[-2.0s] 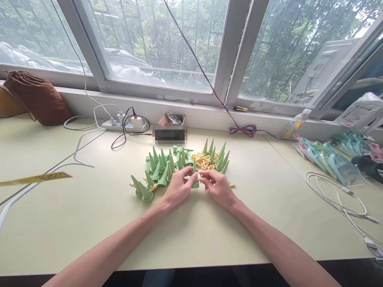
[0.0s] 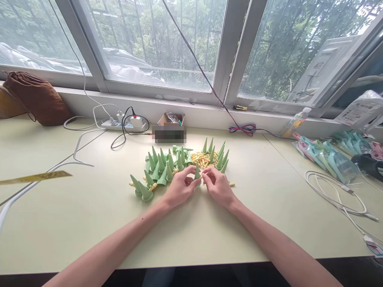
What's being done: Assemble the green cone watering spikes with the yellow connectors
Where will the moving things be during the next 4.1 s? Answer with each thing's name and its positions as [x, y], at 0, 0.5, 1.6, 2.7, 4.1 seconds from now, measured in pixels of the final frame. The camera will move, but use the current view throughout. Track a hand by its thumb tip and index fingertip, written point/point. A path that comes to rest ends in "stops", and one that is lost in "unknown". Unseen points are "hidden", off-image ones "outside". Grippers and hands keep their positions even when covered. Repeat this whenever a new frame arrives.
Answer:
yellow connector: [202, 176] [201, 174] [202, 176] [199, 175] [206, 169]
right hand: [203, 175]/[202, 177] [203, 173]/[204, 177] [204, 172]/[213, 184] [200, 176]/[199, 178] [208, 169]/[210, 178]

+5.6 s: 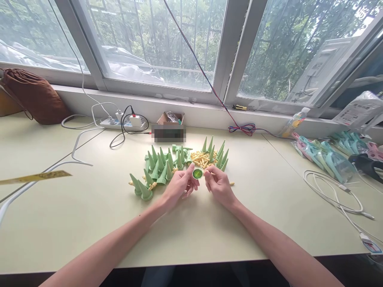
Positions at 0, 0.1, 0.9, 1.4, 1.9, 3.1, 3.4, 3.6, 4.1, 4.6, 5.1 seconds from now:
left hand: [194, 165]/[199, 187] [196, 166]/[199, 187] [200, 174]/[198, 164] [199, 169]/[197, 185] [203, 178]/[199, 176] [203, 179]/[204, 179] [200, 174]/[203, 167] [199, 169]/[200, 180] [204, 178]/[198, 181] [200, 178]/[202, 174] [197, 166]/[199, 183]

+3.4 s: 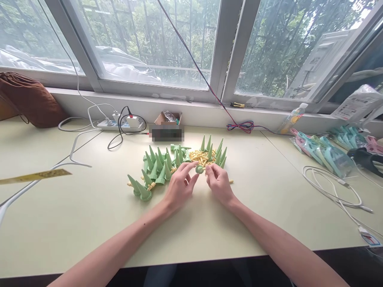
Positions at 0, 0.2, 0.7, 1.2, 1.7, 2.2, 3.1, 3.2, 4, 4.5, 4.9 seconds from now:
green cone watering spike: [200, 169] [200, 169] [200, 178] [201, 173] [199, 172] [198, 169] [199, 172] [200, 174] [200, 170] [199, 177] [198, 169]
left hand: [199, 173]/[201, 166] [198, 168]/[199, 179] [203, 177]/[197, 180] [199, 177]/[201, 173] [195, 165]/[198, 182] [203, 178]/[199, 177] [198, 168]/[200, 186] [201, 172]/[199, 186] [199, 173]/[197, 170] [198, 169]/[201, 184] [202, 179]/[198, 179]

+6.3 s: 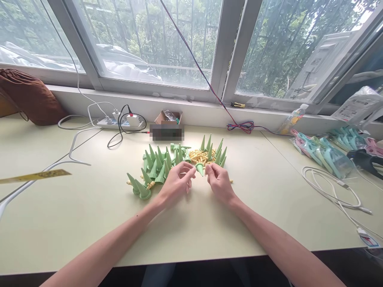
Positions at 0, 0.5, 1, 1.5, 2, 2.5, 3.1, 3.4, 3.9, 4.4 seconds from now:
green cone watering spike: [200, 169] [200, 179] [199, 178] [197, 177] [198, 179] [197, 181] [197, 181] [198, 181] [197, 180] [194, 181]
yellow connector: [205, 167] [203, 174] [202, 174] [200, 173] [200, 174] [200, 174] [201, 174] [201, 174] [202, 174] [198, 178]
left hand: [198, 169]/[196, 171] [203, 177]/[197, 184] [203, 178]/[197, 182] [200, 172]/[198, 165] [201, 173]/[199, 166] [202, 176]/[202, 169] [202, 176]/[200, 168] [203, 175]/[206, 170] [202, 174]/[202, 167] [199, 177]/[198, 170]
right hand: [206, 166]/[208, 177] [204, 168]/[208, 180] [203, 167]/[207, 180] [202, 169]/[203, 180] [198, 173]/[203, 181] [197, 177]/[204, 182] [197, 178]/[203, 182] [203, 169]/[207, 180] [206, 166]/[207, 177] [208, 164]/[210, 176]

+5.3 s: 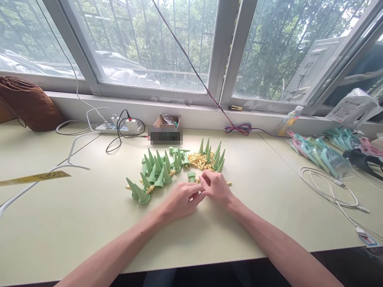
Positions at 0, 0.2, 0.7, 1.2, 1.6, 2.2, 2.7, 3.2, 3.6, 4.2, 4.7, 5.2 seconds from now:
yellow connector: hidden hidden hidden hidden hidden [210, 172] [211, 170] [197, 174] [196, 175] [197, 174] [198, 173] [205, 168]
left hand: [205, 193]/[198, 203] [206, 193]/[199, 202] [205, 193]/[201, 201] [205, 193]/[199, 203] [205, 193]/[199, 203] [205, 193]/[198, 202] [204, 191]/[199, 201] [197, 175]/[195, 171] [195, 174]/[195, 179] [197, 175]/[197, 182] [197, 175]/[197, 182] [195, 175]/[196, 171]
right hand: [201, 177]/[204, 184] [204, 175]/[210, 184] [210, 175]/[207, 168] [211, 175]/[209, 168] [211, 174]/[209, 168] [211, 175]/[209, 171] [211, 173]/[209, 170] [200, 177]/[198, 176] [198, 179]/[196, 177] [201, 175]/[197, 178] [201, 174]/[198, 177] [206, 169]/[205, 172]

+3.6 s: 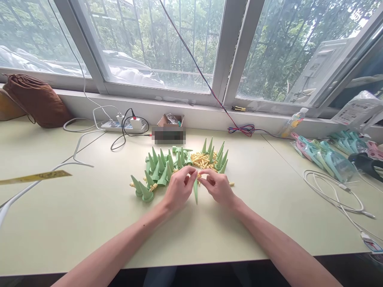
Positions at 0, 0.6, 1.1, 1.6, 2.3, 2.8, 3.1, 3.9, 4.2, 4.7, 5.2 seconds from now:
green cone watering spike: [196, 186] [196, 186] [196, 186] [196, 186] [194, 181] [194, 182] [194, 179] [192, 174] [192, 175] stops
yellow connector: [200, 182] [200, 182] [200, 182] [200, 182] [200, 181] [200, 180] [199, 178] [195, 172] [196, 173] [198, 175] [199, 176]
yellow connector: [199, 175] [200, 173] [200, 173] [207, 168] [206, 169] [205, 170] [205, 170] [206, 170] [205, 170] [203, 171] [201, 172]
left hand: [197, 173]/[197, 178] [200, 174]/[199, 182] [200, 174]/[199, 182] [197, 175]/[198, 171] [198, 180]/[196, 172] [198, 180]/[197, 175] [198, 177]/[196, 172] [195, 172]/[191, 166] [196, 172]/[193, 166] [197, 175]/[195, 168] [198, 176]/[196, 169]
right hand: [200, 179]/[198, 176] [203, 174]/[199, 178] [203, 174]/[201, 177] [208, 169]/[207, 172] [207, 170]/[207, 172] [206, 170]/[206, 172] [206, 171]/[205, 172] [207, 170]/[206, 172] [206, 170]/[205, 173] [205, 171]/[204, 174] [204, 173]/[203, 175]

